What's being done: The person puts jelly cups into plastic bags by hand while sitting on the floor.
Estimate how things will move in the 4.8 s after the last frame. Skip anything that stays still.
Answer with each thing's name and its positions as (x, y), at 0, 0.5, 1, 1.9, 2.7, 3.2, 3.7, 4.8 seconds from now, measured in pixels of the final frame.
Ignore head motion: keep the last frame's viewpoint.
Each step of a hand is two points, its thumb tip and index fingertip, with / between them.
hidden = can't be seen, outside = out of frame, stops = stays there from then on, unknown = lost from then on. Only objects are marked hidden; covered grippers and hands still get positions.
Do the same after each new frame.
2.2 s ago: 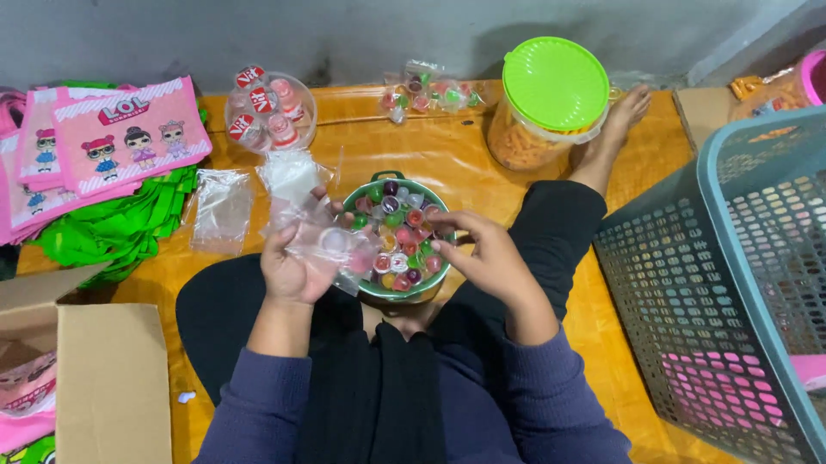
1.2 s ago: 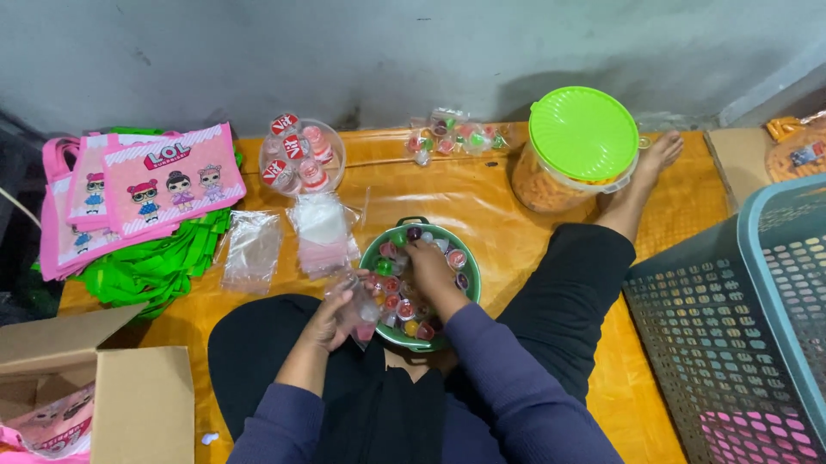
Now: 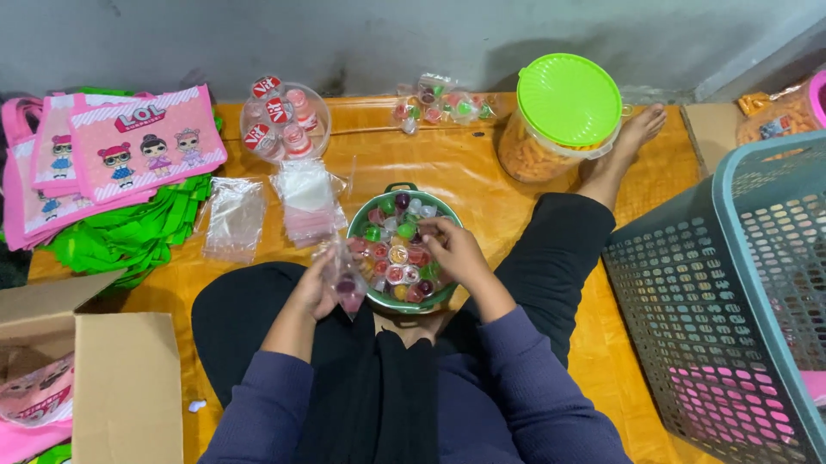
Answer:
clear plastic bag of jelly cups: (345, 280) (353, 275) (396, 298) (421, 279) stops
purple jelly cup: (346, 285) (354, 279) (375, 282) (420, 290) (421, 288) hidden hidden hidden
left hand: (329, 247)/(348, 242) (343, 244)/(362, 241) (396, 268)/(418, 257) (431, 315)/(418, 264) (434, 304)/(424, 278) (415, 288)/(414, 274) (398, 277)/(401, 269) (405, 278)/(406, 273)
right hand: (425, 241)/(419, 224) (401, 252)/(401, 248) (409, 260)/(407, 268) (459, 280)/(451, 257) (457, 276)/(454, 268) (445, 272)/(444, 268) (440, 266)/(442, 265) (435, 277)/(435, 271)

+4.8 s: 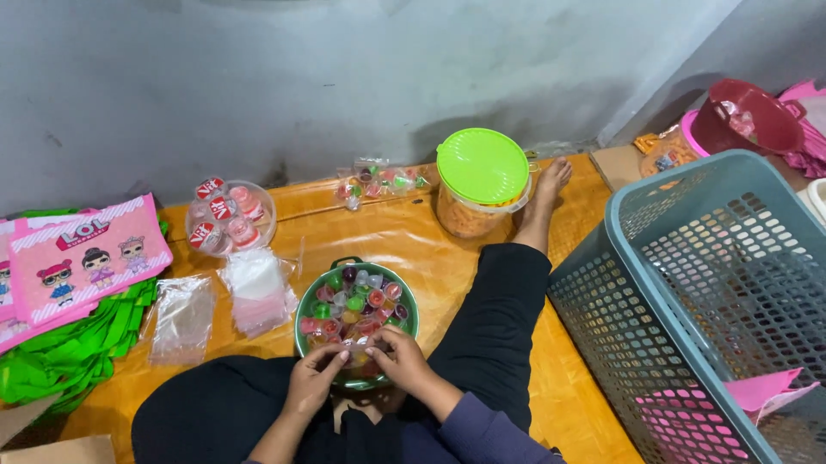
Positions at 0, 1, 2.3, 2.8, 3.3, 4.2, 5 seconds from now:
clear plastic bag of jelly cups: (359, 354) (358, 357) (370, 186) stops
small clear plastic bag: hidden hidden (246, 281) (242, 292) (340, 346) (356, 340) (344, 327)
left hand: (345, 357)/(346, 352) (355, 363)/(356, 356) (248, 304)/(243, 292) (239, 293)/(256, 290) (329, 352)/(321, 347) (357, 363)/(356, 353) (354, 361)/(353, 358)
right hand: (371, 352)/(371, 346) (365, 362)/(366, 355) (396, 315)/(388, 305) (377, 330)/(378, 299) (360, 335)/(366, 334) (364, 369)/(363, 358) (360, 372)/(350, 345)

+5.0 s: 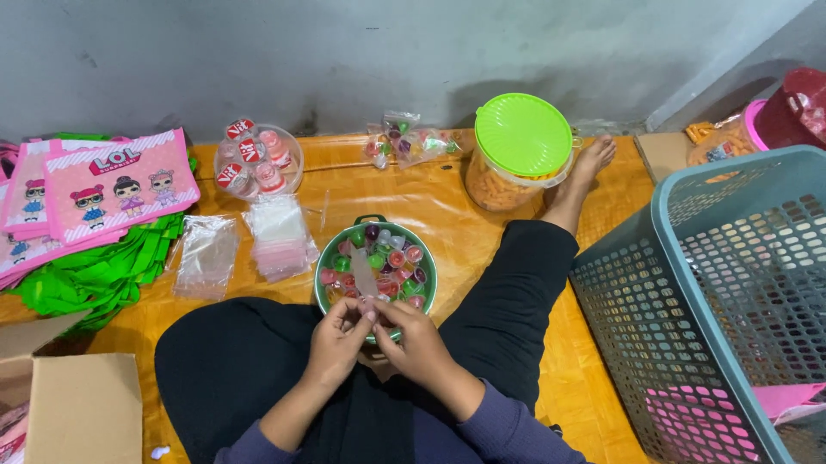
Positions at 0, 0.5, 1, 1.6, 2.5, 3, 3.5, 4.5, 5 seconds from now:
small clear plastic bag: (365, 284) (363, 293) (379, 292) (385, 301) (342, 364) (298, 300) (319, 299) (321, 304) (295, 301)
left hand: (371, 319)/(370, 316) (365, 326)/(364, 301) (372, 323)/(371, 301) (362, 314)/(363, 304) (355, 386)/(370, 346) (327, 302)/(309, 277) (335, 313)/(316, 276) (341, 315)/(328, 289) (295, 289)/(289, 278)
right hand: (377, 330)/(369, 303) (374, 327)/(369, 294) (406, 294)/(400, 287) (415, 289)/(419, 289) (366, 378)/(350, 372) (391, 249)/(391, 232) (360, 266)/(358, 248) (359, 279)/(350, 271) (366, 309)/(368, 302)

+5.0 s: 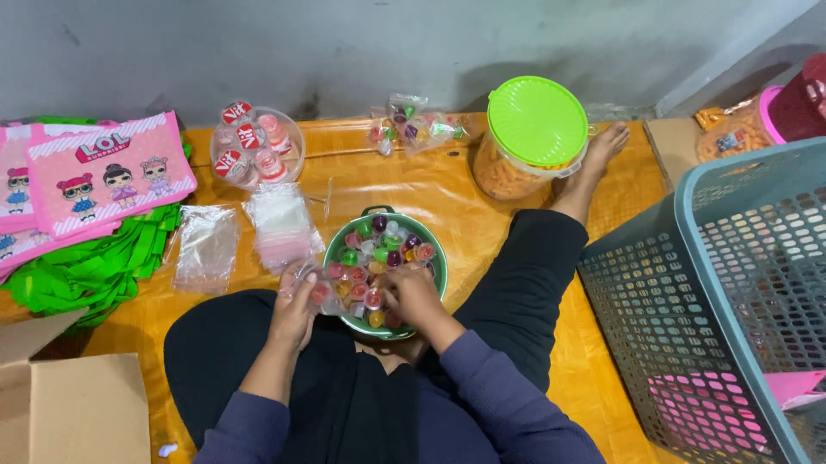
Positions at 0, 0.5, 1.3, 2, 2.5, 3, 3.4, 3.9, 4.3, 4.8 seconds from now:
small clear plastic bag: (311, 287) (314, 280) (326, 285) (331, 287) (334, 292) (343, 295) (351, 308) (356, 308) (369, 312) (381, 336)
purple jelly cup: hidden hidden hidden (424, 265) (426, 269) (409, 265) (350, 311) (362, 320) (374, 328) (391, 341)
left hand: (312, 275)/(304, 264) (324, 275)/(304, 256) (334, 276)/(322, 263) (338, 280)/(325, 265) (332, 278)/(337, 271) (369, 317)/(346, 273) (368, 321)/(360, 289) (364, 322)/(361, 284) (370, 334)/(359, 283) (384, 349)/(373, 325)
right hand: (383, 294)/(385, 287) (368, 334)/(371, 313) (380, 303)/(377, 286) (436, 255)/(421, 258) (417, 281)/(419, 267) (414, 267)/(403, 253) (360, 288)/(354, 293) (358, 324)/(351, 296) (372, 305)/(377, 307) (396, 324)/(390, 304)

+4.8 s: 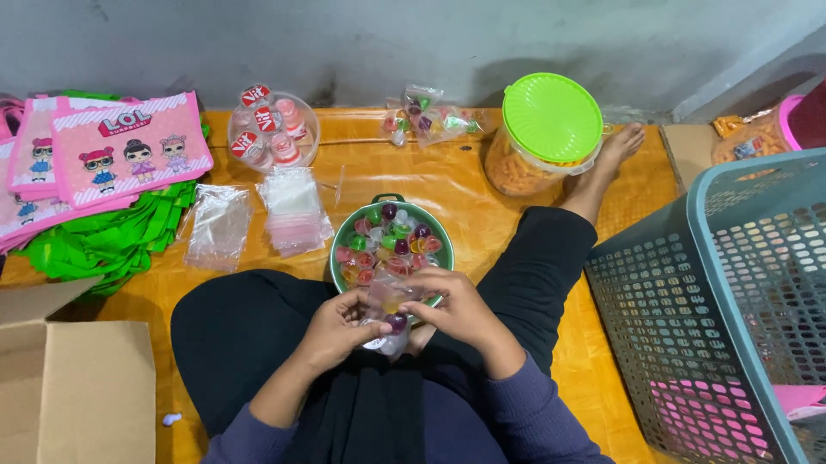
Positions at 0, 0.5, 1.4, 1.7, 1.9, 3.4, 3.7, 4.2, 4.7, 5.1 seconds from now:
small clear plastic bag: (388, 318) (394, 324) (378, 329) (380, 314) (380, 319) (387, 317) (429, 307) (437, 158) stops
purple jelly cup: (398, 324) (404, 329) (386, 337) (379, 318) (377, 322) (383, 320) (431, 315) (436, 238) (441, 166) (441, 166)
left hand: (390, 332)/(380, 309) (378, 307)/(395, 289) (367, 309)/(383, 308) (362, 305)/(375, 298) (367, 308)/(380, 301) (375, 309)/(379, 306) (361, 284)/(360, 274) (296, 228)/(293, 216) (284, 226)/(285, 225) (283, 229)/(285, 226)
right hand: (404, 306)/(399, 286) (415, 299)/(404, 306) (407, 310)/(405, 305) (408, 306)/(409, 298) (403, 317)/(406, 306) (421, 312)/(432, 309) (445, 295)/(444, 291) (450, 196)/(454, 191) (433, 274)/(426, 265) (436, 289)/(430, 279)

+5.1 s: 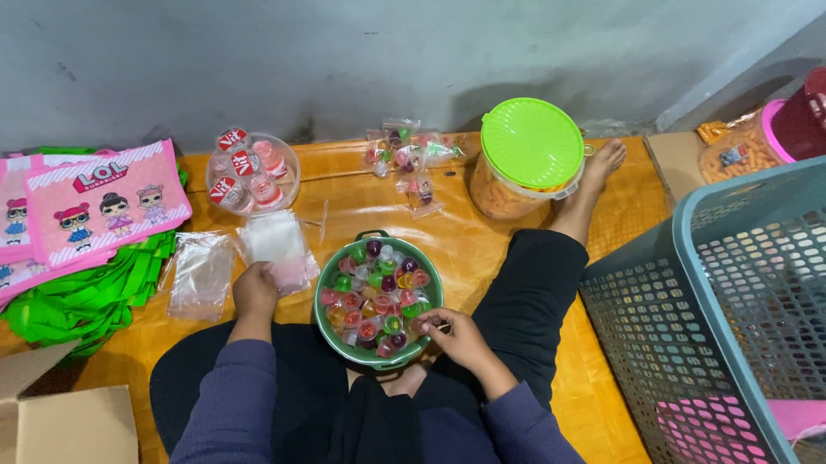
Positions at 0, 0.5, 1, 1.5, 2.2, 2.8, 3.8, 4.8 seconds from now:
small clear plastic bag: (276, 251) (276, 250) (285, 278) (401, 342) (382, 366) (371, 411) (295, 343) (329, 336)
left hand: (269, 274)/(270, 271) (280, 271)/(262, 267) (294, 285)/(291, 287) (394, 363)/(383, 318) (389, 387)/(384, 341) (379, 441)/(391, 376) (311, 328)/(296, 304) (360, 346)/(332, 312)
right hand: (426, 331)/(420, 320) (429, 319)/(424, 309) (418, 325)/(420, 298) (395, 345)/(408, 327) (396, 363)/(394, 362) (392, 432)/(366, 428) (392, 327)/(384, 305) (353, 320)/(339, 299)

